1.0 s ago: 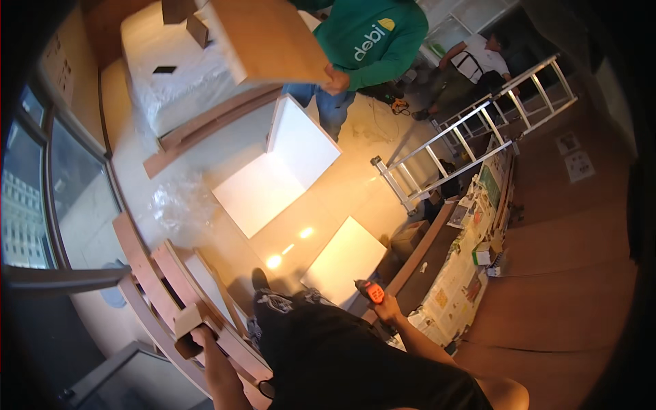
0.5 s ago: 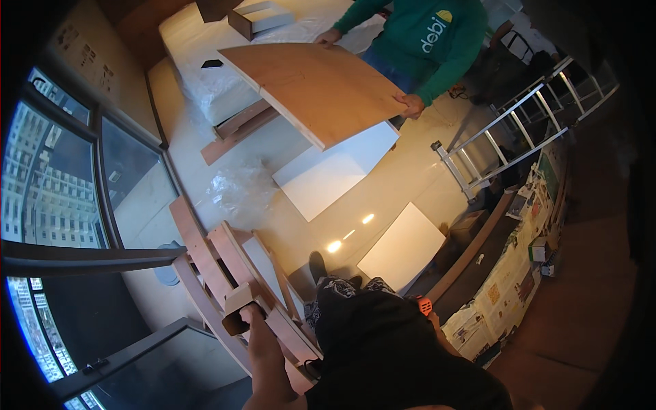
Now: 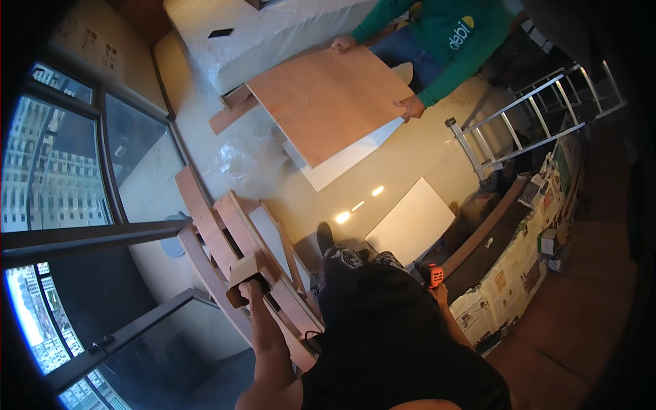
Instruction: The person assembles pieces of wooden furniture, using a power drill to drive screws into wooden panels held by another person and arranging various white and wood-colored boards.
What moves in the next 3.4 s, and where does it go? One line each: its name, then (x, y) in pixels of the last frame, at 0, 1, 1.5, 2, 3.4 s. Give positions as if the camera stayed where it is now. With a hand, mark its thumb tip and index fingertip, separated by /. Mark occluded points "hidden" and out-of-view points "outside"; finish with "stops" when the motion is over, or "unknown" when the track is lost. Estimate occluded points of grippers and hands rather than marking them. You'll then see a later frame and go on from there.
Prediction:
orange and black cordless drill: (432, 275) (432, 260) (439, 264) (428, 260) (331, 225)
left hand: (247, 273)/(246, 280) (253, 268)/(257, 268) (291, 267)/(299, 270) (290, 224)/(294, 229) (239, 119)/(239, 125)
right hand: (421, 283)/(430, 283) (423, 272)/(425, 268) (431, 274)/(440, 259) (420, 271)/(428, 258) (319, 237)/(328, 232)

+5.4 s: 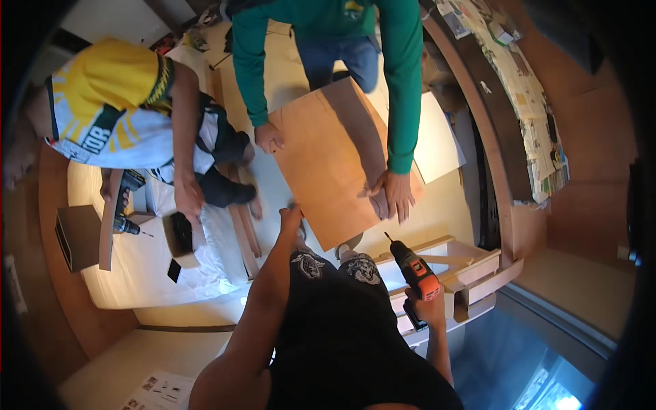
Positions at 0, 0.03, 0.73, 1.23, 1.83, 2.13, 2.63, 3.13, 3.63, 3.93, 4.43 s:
orange and black cordless drill: (415, 273) (415, 271) (411, 282) (380, 255) (297, 203) (271, 167) (262, 96) (245, 94) (200, 103) (205, 105) (220, 95)
left hand: (299, 198)/(292, 208) (297, 198)/(289, 207) (293, 197)/(285, 207) (250, 219)/(254, 221) (204, 198)/(208, 204) (183, 165)/(187, 169) (192, 77)/(194, 80) (256, 39)/(250, 43) (290, 38)/(284, 42) (290, 53)/(286, 55) (333, 41)/(328, 44)
right hand: (408, 291)/(415, 282) (408, 291)/(415, 283) (411, 303)/(415, 282) (378, 275)/(383, 258) (285, 226)/(294, 211) (261, 186)/(270, 170) (257, 104)/(271, 95) (232, 96)/(251, 97) (189, 97)/(197, 103) (195, 98)/(204, 106) (206, 88)/(216, 97)

